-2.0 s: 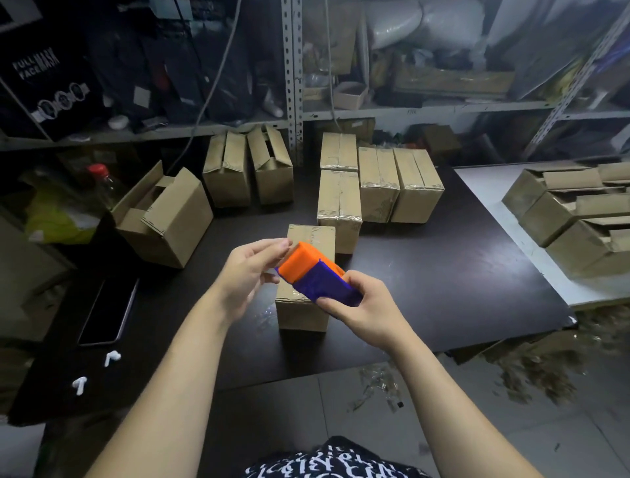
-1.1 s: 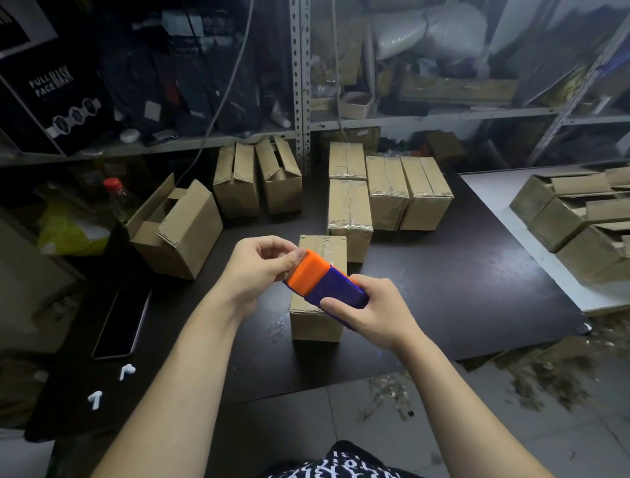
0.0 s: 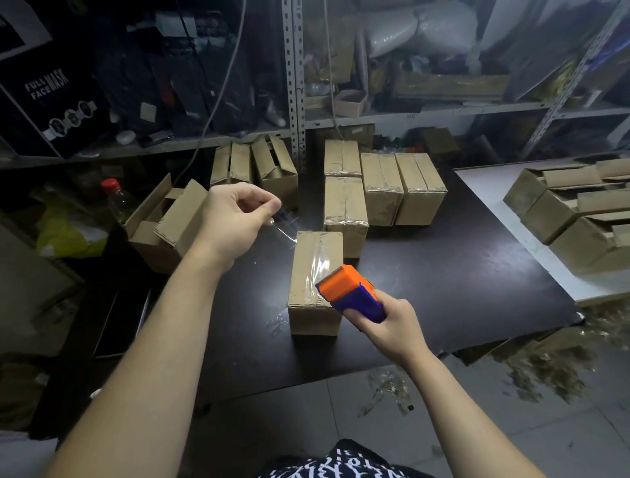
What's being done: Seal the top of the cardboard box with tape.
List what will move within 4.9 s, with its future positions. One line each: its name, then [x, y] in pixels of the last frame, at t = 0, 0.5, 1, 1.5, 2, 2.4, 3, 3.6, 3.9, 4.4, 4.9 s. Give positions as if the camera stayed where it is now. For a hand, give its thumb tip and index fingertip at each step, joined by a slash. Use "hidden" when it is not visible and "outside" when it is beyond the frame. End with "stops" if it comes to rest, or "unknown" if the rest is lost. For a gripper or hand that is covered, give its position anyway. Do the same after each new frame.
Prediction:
orange and blue tape dispenser: [351, 294] [361, 291] [369, 271] [372, 298] [360, 289] stops
left hand: [276, 202]/[278, 201] [298, 207]/[299, 204] [344, 245]/[344, 242] [342, 238]/[339, 237] [327, 221]/[328, 224] [284, 252]/[288, 254] [283, 290]/[283, 292] [284, 297]/[286, 298] [284, 302]/[286, 300] [272, 301]/[273, 298] [290, 311]/[295, 303]
right hand: [345, 312]/[355, 306] [355, 302]/[368, 312] [368, 272]/[371, 295] [363, 314]/[380, 312] [351, 252]/[330, 273] [349, 274]/[345, 288] [347, 292]/[350, 313] [345, 297]/[346, 315] [344, 300]/[344, 308] [347, 304]/[351, 300] [339, 309]/[338, 297]

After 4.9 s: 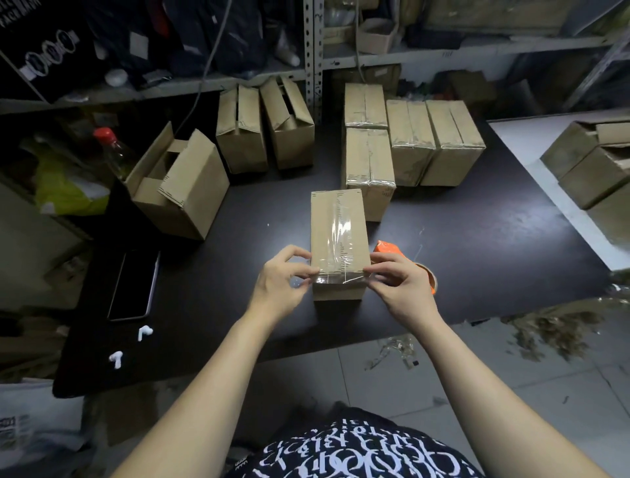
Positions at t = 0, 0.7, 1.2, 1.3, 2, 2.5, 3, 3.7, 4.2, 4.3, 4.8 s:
orange and blue tape dispenser: [402, 261] [402, 261] [402, 261] [402, 261] [402, 261] [402, 261] [402, 261] [413, 266] [427, 223] [424, 226] [408, 245]
small cardboard box: [340, 244] [338, 243] [337, 243] [338, 245] [328, 250] [317, 244] [316, 241] [340, 248] [339, 255] stops
left hand: [311, 280]/[317, 271] [312, 276]/[313, 267] [330, 280]/[314, 285] [330, 281]/[313, 282] [291, 229]/[284, 217] [277, 230]/[254, 214] [296, 254]/[269, 245] [320, 241]/[305, 237] [362, 182]/[361, 166] [370, 183]/[368, 168] [361, 211]/[359, 201]
right hand: [364, 279]/[364, 267] [367, 286]/[366, 280] [363, 281]/[371, 275] [365, 282]/[371, 278] [358, 265]/[370, 267] [355, 249]/[366, 236] [339, 258]/[350, 238] [395, 279]/[409, 275] [378, 241]/[399, 247] [373, 248]/[397, 248] [368, 264]/[392, 257]

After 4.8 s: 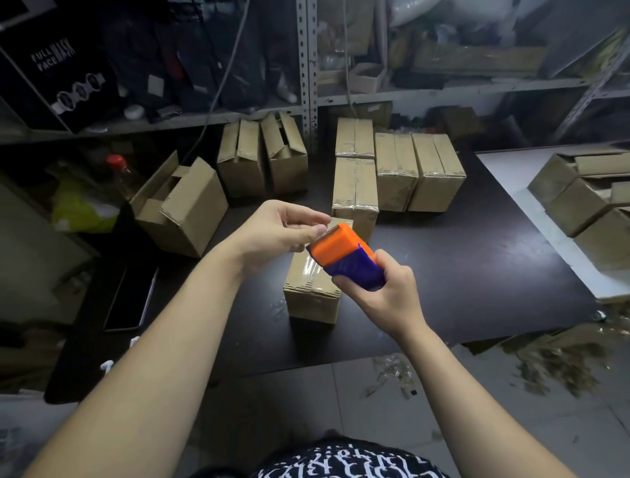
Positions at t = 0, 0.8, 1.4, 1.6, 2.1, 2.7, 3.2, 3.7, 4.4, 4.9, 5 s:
orange and blue tape dispenser: [346, 257] [363, 284] [372, 265] [394, 274] [383, 288] [390, 290] stops
left hand: [329, 231]/[330, 222] [280, 183]/[283, 188] [341, 238]/[341, 233] [358, 241]/[357, 239] [324, 240]/[322, 242] [306, 243]/[305, 248] [280, 241]/[282, 242] [278, 263]/[280, 268] [282, 278]/[283, 281] [279, 290]/[284, 272] [280, 295]/[291, 281]
right hand: [336, 279]/[361, 275] [355, 296]/[370, 292] [364, 275]/[381, 287] [387, 267]/[397, 297] [373, 297]/[393, 306] [309, 273]/[292, 270] [346, 274]/[343, 277] [345, 282]/[348, 287] [342, 291]/[344, 296] [349, 298]/[354, 288] [344, 305]/[345, 291]

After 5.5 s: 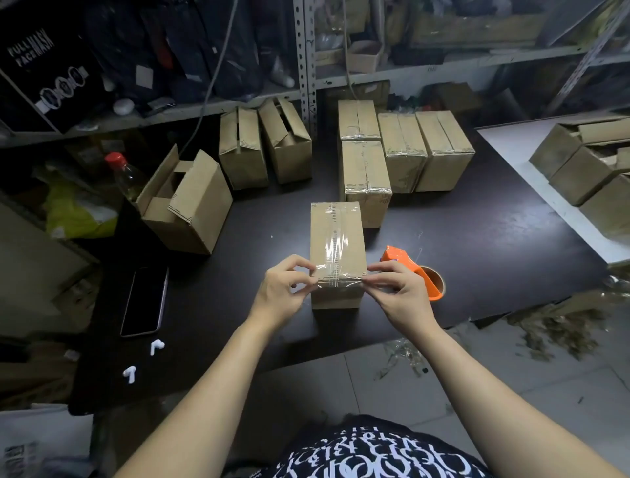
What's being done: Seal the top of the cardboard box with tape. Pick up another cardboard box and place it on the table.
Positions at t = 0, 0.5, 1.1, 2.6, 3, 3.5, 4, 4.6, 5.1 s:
small cardboard box: [338, 254] [341, 253] [339, 250] [288, 228] [315, 194] [329, 183] stops
small cardboard box: [286, 139] [286, 139] [286, 139] [286, 139] [286, 139] [286, 139] [285, 132] [290, 113] [297, 64]
left hand: [314, 285]/[316, 284] [318, 285]/[318, 288] [331, 281]/[314, 286] [277, 259]/[270, 251] [297, 216]/[293, 207] [279, 189]/[272, 182] [276, 131]/[266, 137] [281, 112]/[268, 111] [291, 86]/[275, 77]
right hand: [363, 286]/[361, 277] [374, 284]/[369, 280] [362, 282]/[368, 279] [314, 243]/[315, 237] [332, 209]/[336, 210] [318, 176]/[316, 163] [297, 131]/[310, 126] [296, 110]/[302, 122] [308, 78]/[310, 88]

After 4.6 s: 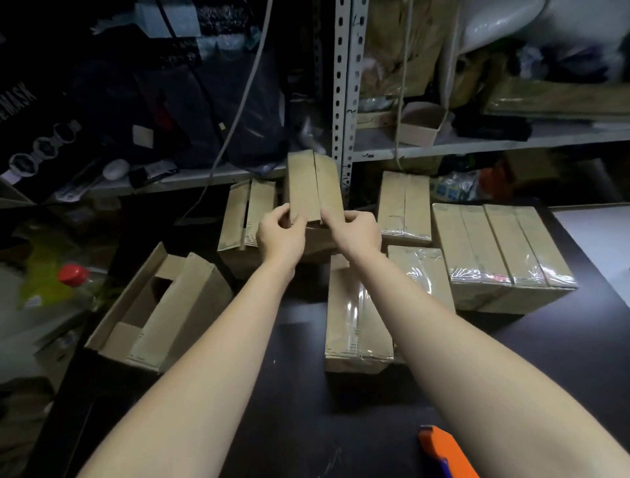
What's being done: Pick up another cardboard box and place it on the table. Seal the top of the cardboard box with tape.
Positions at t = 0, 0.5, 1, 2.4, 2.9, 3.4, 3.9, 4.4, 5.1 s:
orange and blue tape dispenser: [450, 457] [450, 457] [450, 457] [451, 456] outside outside outside outside [355, 469]
small cardboard box: [316, 200] [327, 175] [283, 339] [327, 471] outside stops
left hand: [302, 211]/[286, 202] [316, 223]/[293, 200] [259, 451]/[267, 412] outside/[260, 441] outside/[296, 461] outside outside outside/[225, 454] outside/[234, 465]
right hand: [323, 208]/[330, 218] [344, 216]/[345, 211] [270, 467]/[338, 360] outside outside outside outside outside outside/[358, 462]

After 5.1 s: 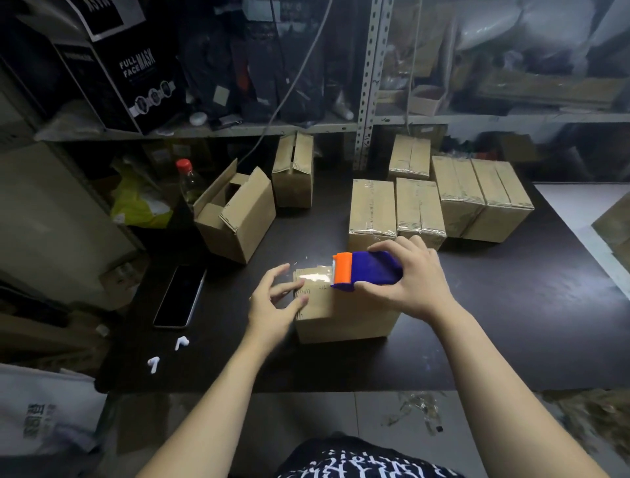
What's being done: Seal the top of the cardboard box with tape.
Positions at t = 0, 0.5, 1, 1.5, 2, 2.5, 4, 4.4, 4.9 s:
orange and blue tape dispenser: [367, 270] [360, 272] [360, 272] [370, 268] [385, 268] [441, 293] [439, 334] [448, 319] [438, 292]
small cardboard box: [345, 304] [345, 304] [345, 304] [354, 292] [359, 293] [357, 289] [360, 287] [354, 280] [363, 291]
left hand: [308, 296]/[292, 265] [283, 288]/[287, 287] [292, 294]/[271, 296] [320, 255]/[299, 244] [329, 252]/[322, 248] [332, 252]/[324, 249] [359, 273]/[334, 249] [349, 265]/[309, 245] [347, 277]/[335, 269]
right hand: [359, 283]/[370, 253] [355, 275]/[360, 251] [353, 276]/[360, 250] [368, 267]/[374, 252] [379, 268]/[397, 263] [439, 293]/[479, 306] [433, 324]/[446, 346] [442, 312]/[471, 338] [432, 297]/[439, 312]

